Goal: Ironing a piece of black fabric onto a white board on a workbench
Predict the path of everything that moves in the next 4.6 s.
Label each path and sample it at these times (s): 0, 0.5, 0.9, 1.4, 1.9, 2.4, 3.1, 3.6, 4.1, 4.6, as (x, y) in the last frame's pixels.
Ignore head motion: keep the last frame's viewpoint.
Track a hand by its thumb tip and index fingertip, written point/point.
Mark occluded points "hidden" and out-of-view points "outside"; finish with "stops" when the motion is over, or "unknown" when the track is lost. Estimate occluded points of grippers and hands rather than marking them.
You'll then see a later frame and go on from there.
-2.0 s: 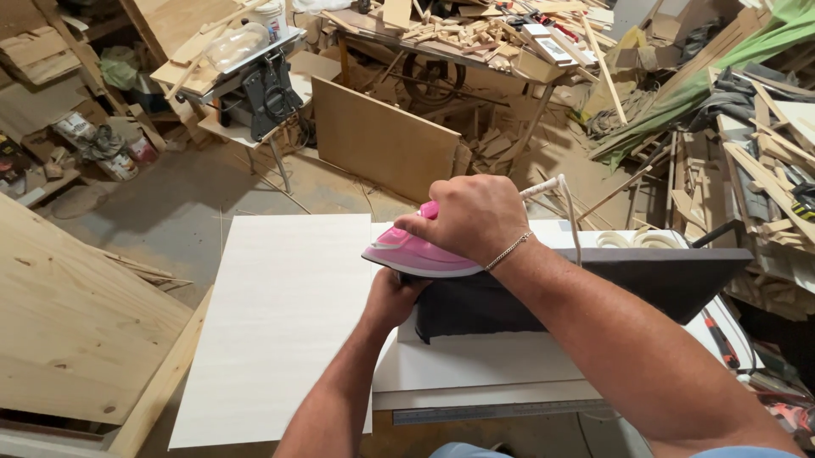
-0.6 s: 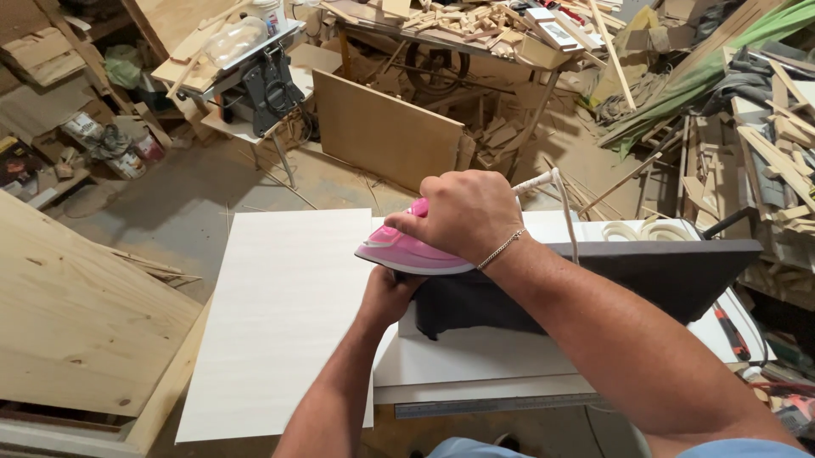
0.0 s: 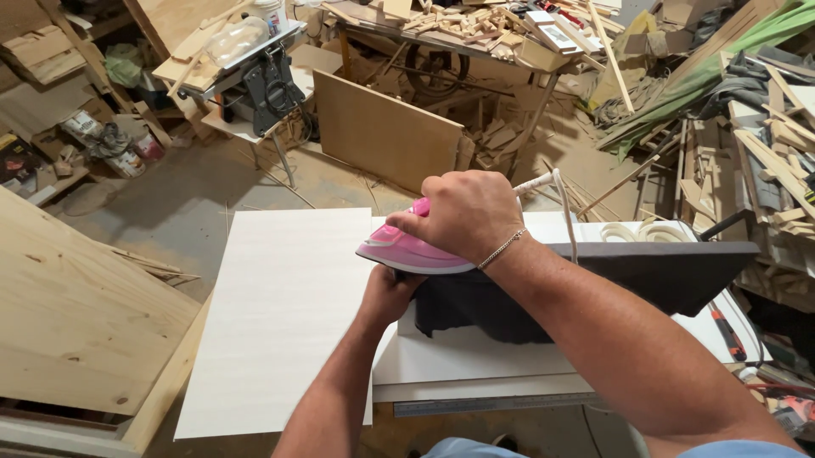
pink clothes iron: (419, 246) (419, 246) (420, 246) (419, 245) (421, 242) (496, 240) (569, 240) (465, 244) (430, 246) (531, 248)
white board draped in black fabric: (560, 285) (560, 285) (561, 283) (561, 285) (558, 284) (549, 293) (556, 292) (544, 296) stops
left hand: (424, 275)/(424, 276) (423, 277)/(423, 275) (422, 278)/(423, 274) (422, 278)/(423, 272) (423, 277)/(424, 274) (428, 271)/(421, 259) (430, 272)/(421, 261) (434, 273)/(423, 260) (424, 278)/(417, 272) (425, 277)/(418, 268)
right hand: (392, 222)/(436, 204) (391, 222)/(437, 205) (392, 222)/(437, 206) (393, 223)/(437, 206) (394, 220)/(436, 203) (476, 220)/(516, 208) (556, 216)/(597, 210) (444, 218)/(488, 209) (402, 223)/(446, 209) (513, 227)/(553, 217)

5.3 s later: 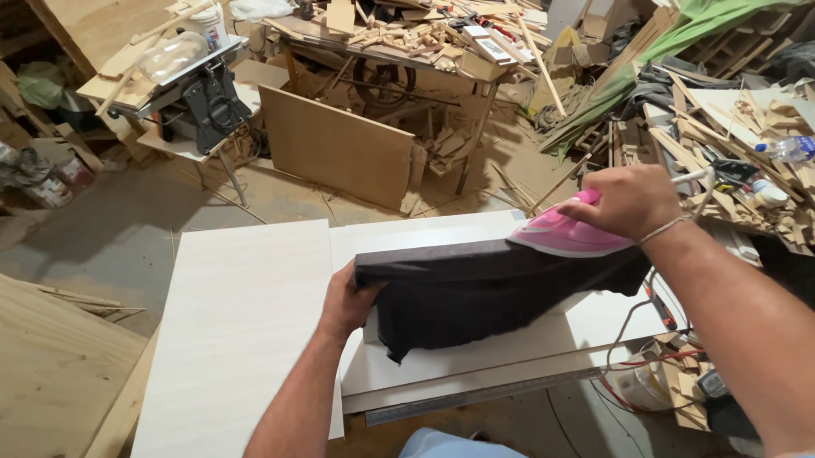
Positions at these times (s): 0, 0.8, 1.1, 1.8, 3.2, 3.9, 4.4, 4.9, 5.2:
pink clothes iron: (573, 230) (428, 241) (386, 246) (452, 240) (464, 237) (380, 248) (438, 244) (535, 229) (551, 226)
left hand: (387, 279)/(381, 269) (389, 278)/(382, 267) (386, 283)/(381, 277) (390, 275)/(382, 267) (389, 278)/(380, 268) (382, 284)/(376, 291) (388, 277)/(380, 269) stops
right hand: (559, 210)/(596, 205) (403, 217)/(443, 206) (360, 223)/(400, 209) (432, 219)/(468, 209) (443, 217)/(480, 208) (347, 227)/(391, 210) (417, 221)/(451, 209) (521, 206)/(555, 200) (537, 201)/(572, 194)

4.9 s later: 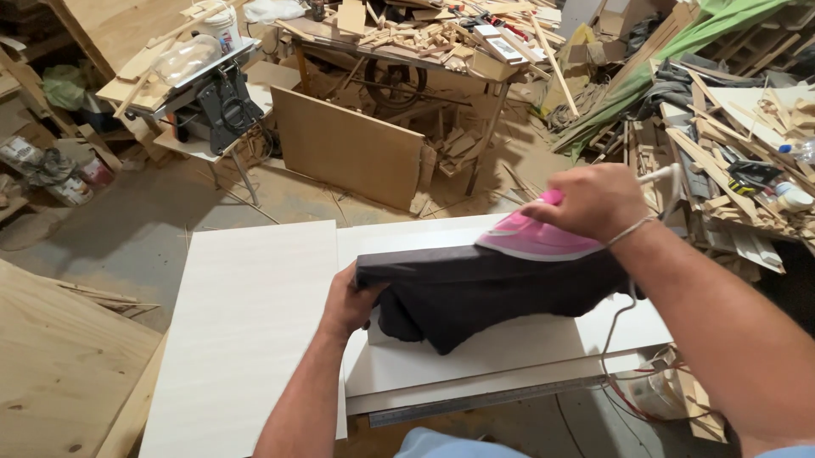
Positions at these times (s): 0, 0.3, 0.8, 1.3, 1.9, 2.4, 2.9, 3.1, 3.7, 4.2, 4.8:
pink clothes iron: (541, 234) (558, 231) (470, 238) (383, 249) (477, 241) (562, 227) (467, 244) (415, 249) (414, 248) (395, 250) (518, 238)
right hand: (526, 211)/(562, 205) (543, 206)/(580, 199) (449, 214)/(486, 210) (354, 226)/(397, 213) (457, 221)/(493, 211) (547, 204)/(582, 197) (449, 220)/(486, 211) (389, 226)/(429, 215) (386, 224)/(429, 216) (370, 228)/(410, 215) (502, 223)/(540, 215)

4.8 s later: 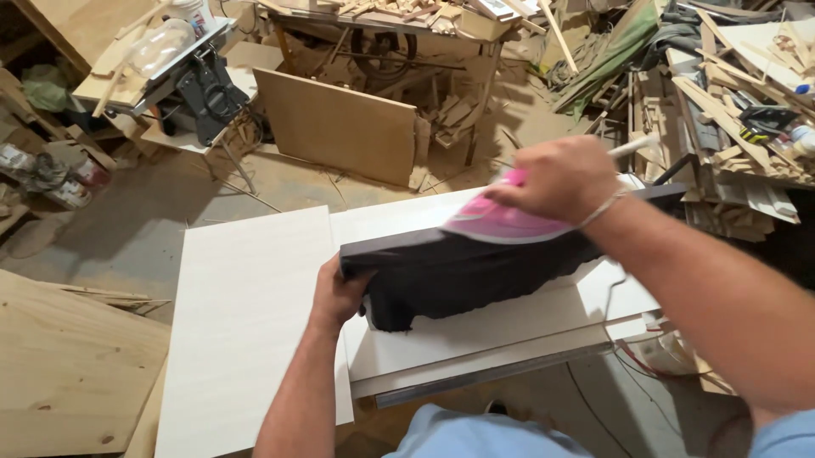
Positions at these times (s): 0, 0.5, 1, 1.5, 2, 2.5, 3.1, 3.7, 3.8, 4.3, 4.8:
pink clothes iron: (508, 215) (568, 202) (448, 211) (441, 215) (580, 206) (457, 237) (392, 251) (559, 204) (600, 192) (558, 204) (471, 228)
left hand: (376, 267)/(369, 262) (374, 264)/(367, 261) (381, 264)/(370, 260) (384, 284)/(371, 275) (392, 291)/(387, 287) (387, 294)/(386, 287) (386, 288)/(384, 282) (385, 287)/(381, 282) (385, 286)/(379, 284) (386, 281)/(380, 277) (386, 278)/(379, 275)
right hand: (490, 201)/(531, 188) (550, 182)/(590, 173) (424, 191)/(468, 177) (418, 195)/(457, 184) (561, 182)/(607, 175) (431, 222)/(486, 210) (362, 234)/(409, 214) (532, 176)/(585, 183) (576, 166)/(628, 177) (546, 191)/(590, 177) (454, 213)/(501, 194)

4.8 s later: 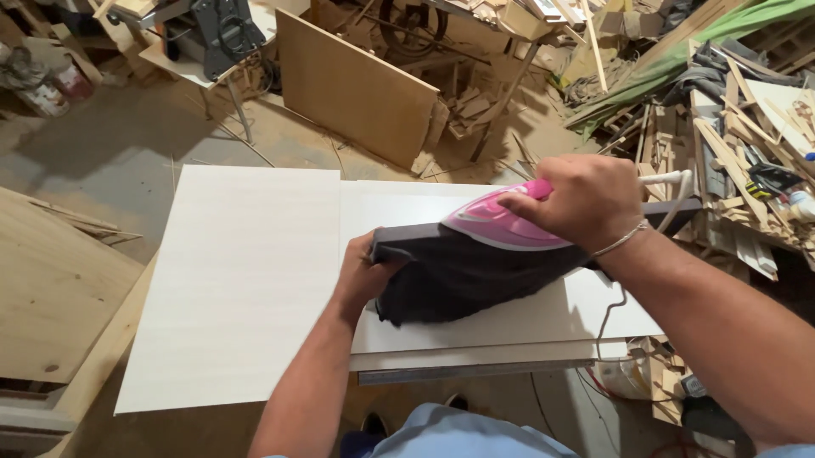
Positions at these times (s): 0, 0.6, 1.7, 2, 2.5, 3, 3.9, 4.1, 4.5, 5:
pink clothes iron: (516, 221) (436, 239) (399, 225) (398, 223) (397, 224) (396, 223) (400, 221) (432, 215) (535, 205) (538, 201)
white board draped in black fabric: (520, 258) (522, 263) (505, 262) (505, 256) (502, 256) (502, 256) (506, 252) stops
left hand: (408, 255)/(402, 251) (410, 259)/(405, 249) (391, 249)/(383, 234) (395, 252)/(389, 239) (394, 253)/(388, 243) (392, 250)/(387, 245) (388, 245)/(384, 247) (387, 244)/(383, 244) (398, 241)/(397, 243) (397, 239)/(395, 241)
right hand: (503, 202)/(553, 193) (413, 221)/(470, 206) (372, 200)/(422, 186) (372, 198)/(416, 185) (371, 198)/(414, 183) (370, 197)/(414, 183) (374, 194)/(416, 181) (409, 188)/(444, 177) (522, 182)/(551, 179) (524, 175)/(557, 167)

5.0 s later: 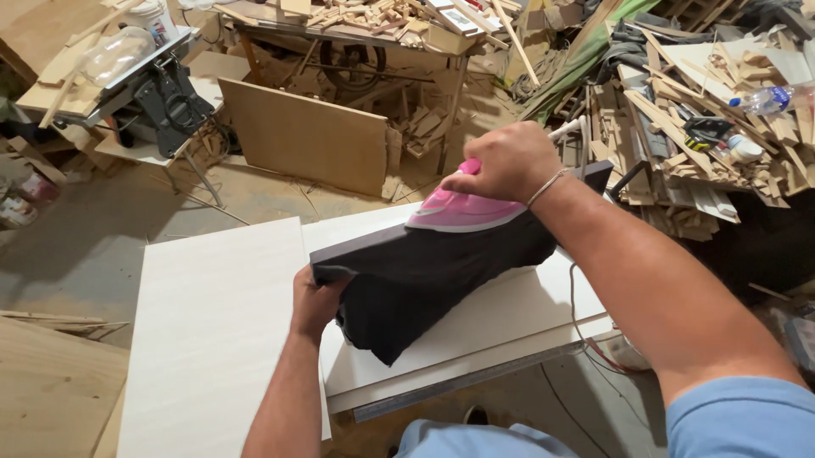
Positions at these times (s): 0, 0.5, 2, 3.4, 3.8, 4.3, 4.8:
pink clothes iron: (467, 205) (453, 208) (502, 190) (561, 174) (594, 163) (615, 160) (657, 238)
white board draped in black fabric: (458, 256) (461, 254) (457, 255) (475, 243) (477, 242) (478, 243) (473, 248)
left hand: (352, 270)/(351, 272) (353, 268)/(352, 271) (399, 263)/(372, 207) (436, 210)/(406, 202) (440, 219)/(409, 208) (440, 228)/(408, 217) (425, 255)/(405, 232)
right hand: (446, 185)/(478, 170) (432, 189)/(467, 172) (485, 170)/(516, 160) (544, 153)/(563, 145) (580, 145)/(597, 135) (596, 134)/(637, 143) (656, 230)/(664, 243)

